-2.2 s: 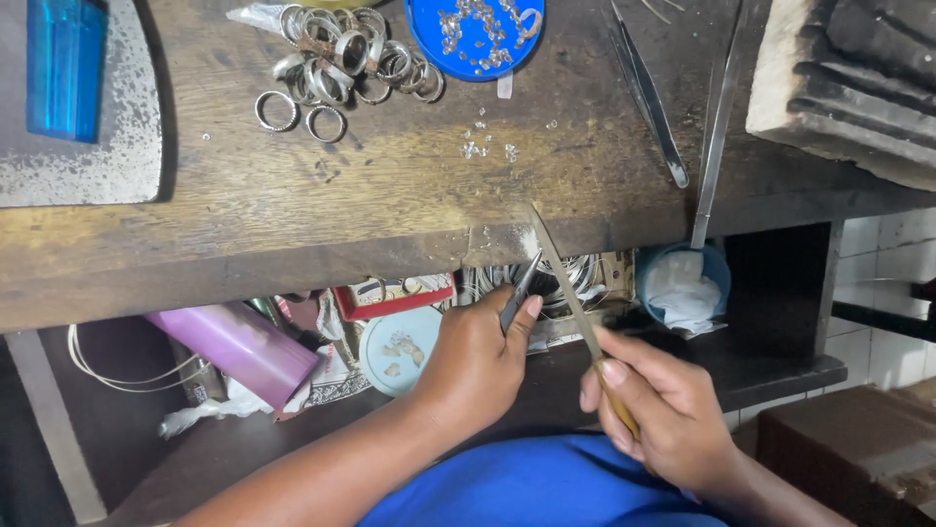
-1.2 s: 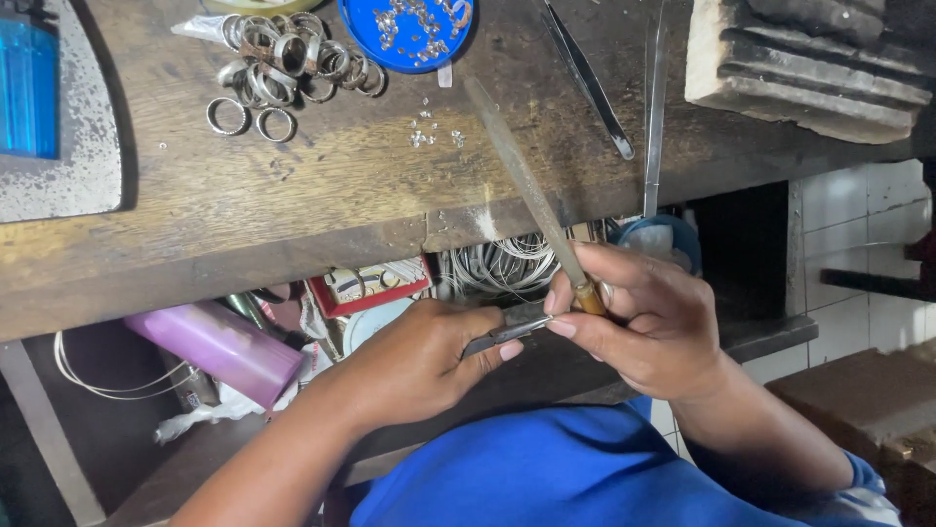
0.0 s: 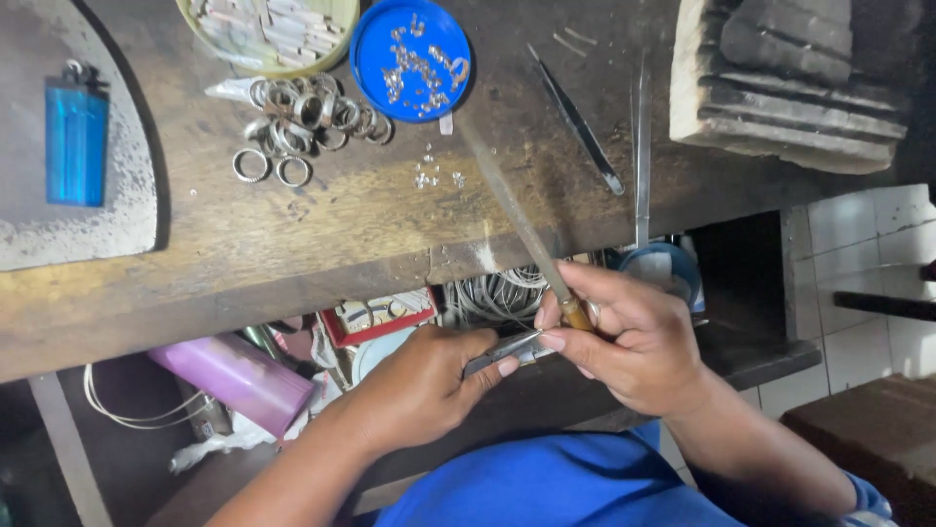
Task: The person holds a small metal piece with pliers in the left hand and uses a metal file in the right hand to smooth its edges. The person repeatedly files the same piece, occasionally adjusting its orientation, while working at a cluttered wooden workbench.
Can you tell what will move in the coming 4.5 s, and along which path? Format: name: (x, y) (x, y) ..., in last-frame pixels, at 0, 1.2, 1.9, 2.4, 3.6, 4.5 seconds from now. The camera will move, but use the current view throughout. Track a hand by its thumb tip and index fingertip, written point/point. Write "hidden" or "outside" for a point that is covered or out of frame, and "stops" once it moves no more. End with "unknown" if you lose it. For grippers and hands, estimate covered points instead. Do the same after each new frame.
metal file with wooden handle: (538, 252) (541, 306) (546, 313) (551, 319) (566, 328) (511, 280)
dark steel pliers: (490, 356) (462, 310) (460, 311) (461, 311) (458, 311) (470, 365)
tiny silver metal piece: (540, 332) (497, 277) (499, 277) (501, 277) (498, 278) (523, 352)
left hand: (513, 368)/(482, 380) (475, 313)/(462, 329) (472, 315)/(460, 326) (473, 315)/(460, 325) (468, 315)/(460, 326) (492, 377)/(453, 384)
right hand: (551, 339)/(559, 262) (578, 344)/(548, 302) (588, 354)/(560, 313) (591, 357)/(563, 315) (605, 366)/(579, 321) (525, 348)/(542, 288)

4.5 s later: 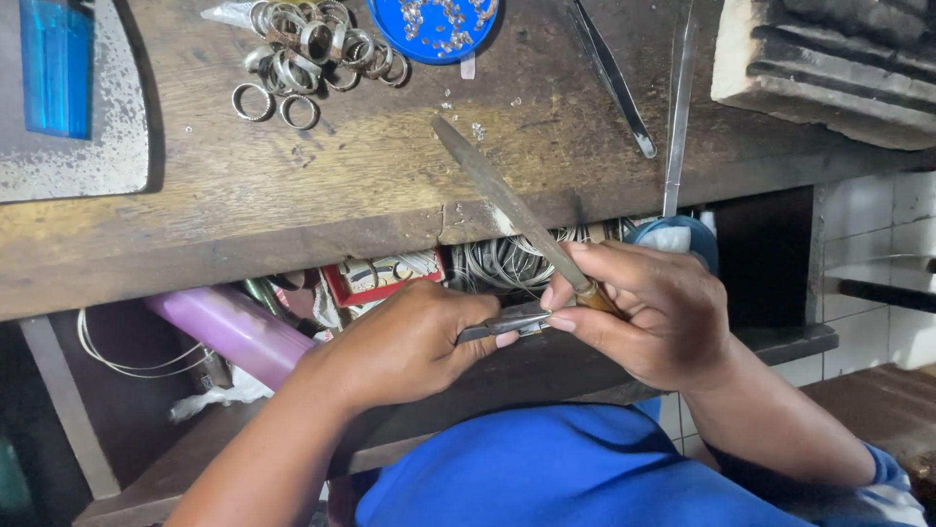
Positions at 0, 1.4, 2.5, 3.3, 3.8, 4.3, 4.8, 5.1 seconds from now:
metal file with wooden handle: (541, 239) (605, 313) (565, 283) (589, 277) (562, 278) (574, 286) (569, 286) (544, 259)
dark steel pliers: (488, 328) (475, 274) stops
tiny silver metal piece: (547, 316) (514, 242) stops
left hand: (512, 341)/(469, 347) (488, 278)/(468, 295) (491, 279)/(480, 293) (492, 278)/(471, 298) (491, 277)/(472, 294) (489, 282)/(476, 290) (484, 284)/(478, 289) (480, 282)/(473, 293)
right hand: (550, 312)/(577, 247) (627, 333)/(600, 288) (595, 315)/(565, 271) (624, 313)/(594, 273) (598, 318)/(569, 276) (611, 322)/(583, 280) (606, 322)/(579, 278) (582, 296)/(558, 251)

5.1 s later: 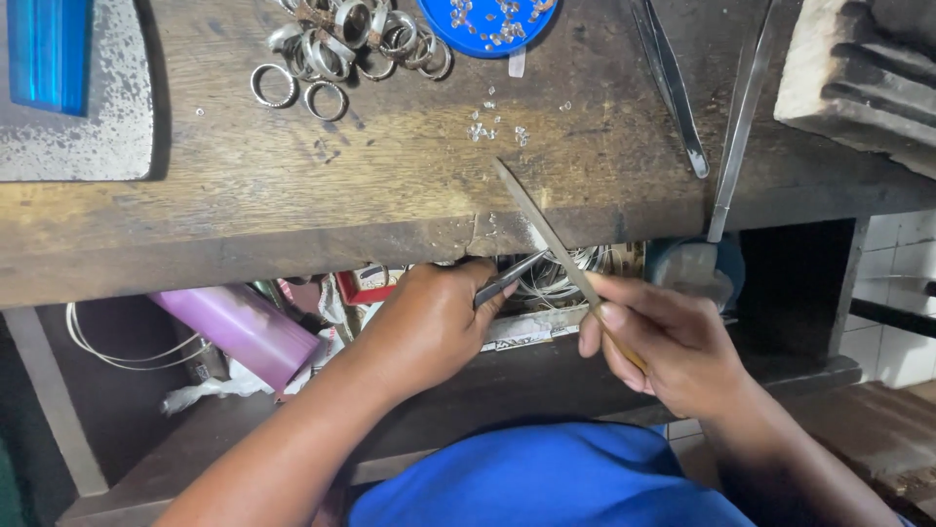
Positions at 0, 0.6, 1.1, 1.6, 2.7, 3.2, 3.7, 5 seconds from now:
metal file with wooden handle: (576, 278) (607, 246) (666, 211) (628, 332) (636, 200) (640, 215) (639, 211) (577, 323)
dark steel pliers: (496, 287) (493, 291) (513, 328) (515, 292) (546, 344) (547, 348) (545, 345) (520, 299)
tiny silver metal piece: (544, 252) (543, 258) (576, 305) (546, 242) (595, 298) (597, 306) (595, 302) (537, 243)
left hand: (500, 293)/(490, 303) (511, 298)/(481, 315) (496, 343)/(485, 334) (537, 296)/(514, 328) (580, 351)/(560, 371) (587, 361)/(586, 357) (581, 358)/(562, 368) (543, 300)/(537, 337)
right hand: (613, 321)/(593, 272) (647, 304)/(635, 254) (645, 290)/(672, 202) (645, 362)/(629, 298) (600, 307)/(653, 213) (611, 310)/(670, 243) (612, 310)/(674, 240) (596, 351)/(579, 292)

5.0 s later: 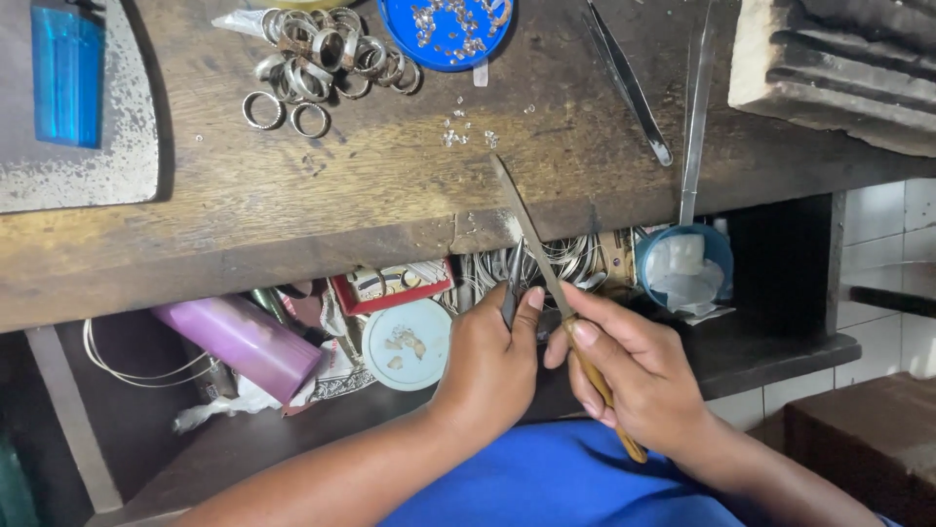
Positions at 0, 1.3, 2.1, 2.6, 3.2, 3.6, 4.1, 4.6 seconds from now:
metal file with wooden handle: (565, 309) (568, 204) (644, 97) (673, 54) (668, 64) (672, 72) (629, 117) (596, 120)
dark steel pliers: (510, 293) (517, 318) (487, 306) (470, 287) (473, 292) (479, 287) (474, 285) (470, 286)
left hand: (532, 291)/(530, 328) (506, 335)/(498, 323) (516, 293)/(500, 303) (508, 272)/(502, 284) (509, 279)/(503, 281) (521, 274)/(508, 293) (513, 272)/(502, 288) (507, 273)/(498, 282)
right hand: (585, 335)/(564, 280) (573, 282)/(578, 190) (616, 162)/(638, 67) (645, 115)/(659, 25) (628, 150)/(669, 35) (634, 152)/(676, 36) (632, 190)/(650, 104) (627, 176)/(630, 118)

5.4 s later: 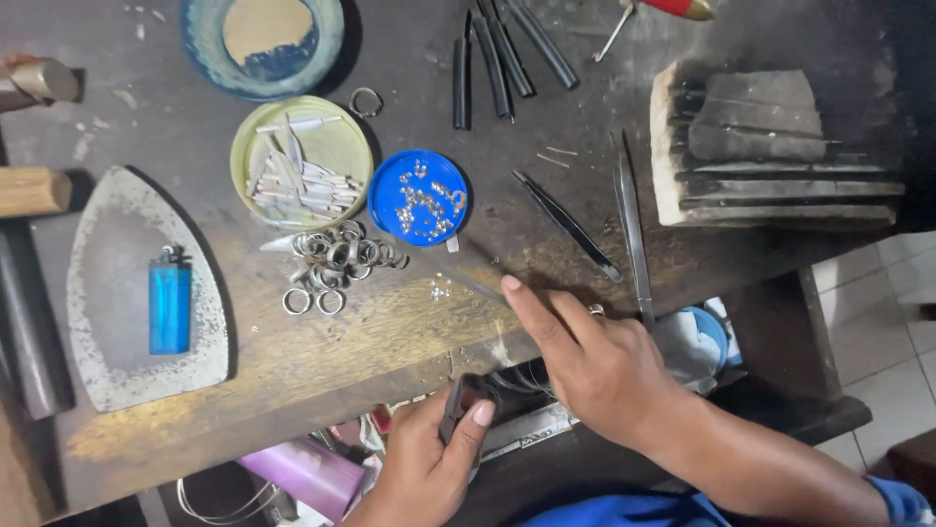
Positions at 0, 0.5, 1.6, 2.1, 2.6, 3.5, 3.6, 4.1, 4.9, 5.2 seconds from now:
metal file with wooden handle: (505, 300) (478, 398) (530, 360) (539, 312) (504, 333) (490, 346) (490, 343) (493, 337) (515, 298) (475, 238)
dark steel pliers: (452, 410) (435, 420) (423, 402) (418, 395) (423, 397) (419, 399) (418, 399) (417, 399) (431, 399) (471, 430)
left hand: (485, 405)/(465, 439) (486, 408)/(507, 419) (479, 403)/(486, 409) (481, 416)/(487, 408) (479, 415)/(489, 422) (478, 409)/(486, 436) (477, 407)/(487, 438) (474, 409)/(488, 425) (478, 405)/(495, 402) (484, 424)/(488, 440)
right hand: (556, 322)/(513, 286) (511, 427)/(505, 372) (522, 421)/(537, 331) (526, 390)/(531, 300) (515, 412)/(516, 331) (501, 421)/(499, 342) (503, 418)/(500, 339) (506, 408)/(504, 334) (514, 374)/(523, 289) (489, 297)/(482, 227)

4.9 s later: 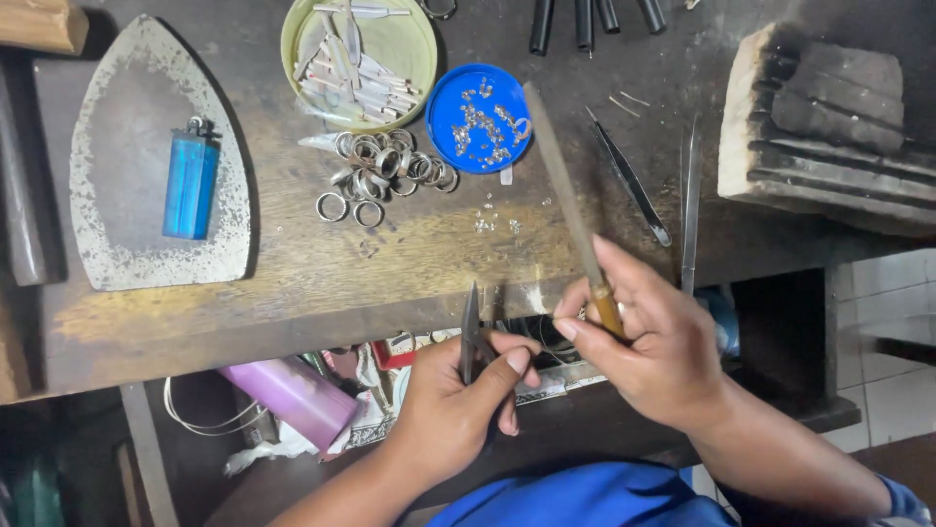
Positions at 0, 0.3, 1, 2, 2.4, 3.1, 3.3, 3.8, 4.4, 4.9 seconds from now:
metal file with wooden handle: (582, 246) (565, 177) (543, 154) (649, 182) stops
dark steel pliers: (469, 340) (506, 378) (512, 372) (521, 381) (542, 410) (541, 411) (543, 413) (540, 411) (512, 368) (520, 373)
tiny silver metal piece: hidden hidden hidden hidden hidden hidden hidden hidden (558, 303) (552, 326)
left hand: (522, 352)/(536, 353) (524, 373)/(522, 390) (515, 373)/(523, 370) (526, 383)/(538, 358) (530, 424)/(521, 405) (526, 422)/(521, 399) (530, 427)/(520, 403) (526, 426)/(517, 406) (538, 384)/(552, 371) (545, 389)/(536, 402)
right hand: (564, 326)/(597, 236) (552, 241)/(571, 159) (533, 224)/(546, 144) (661, 216)/(635, 200) (547, 251)/(488, 217) (506, 237)/(499, 232) (499, 239)/(487, 228) (487, 220)/(485, 218) (573, 295)/(568, 308) (565, 320)/(561, 335)

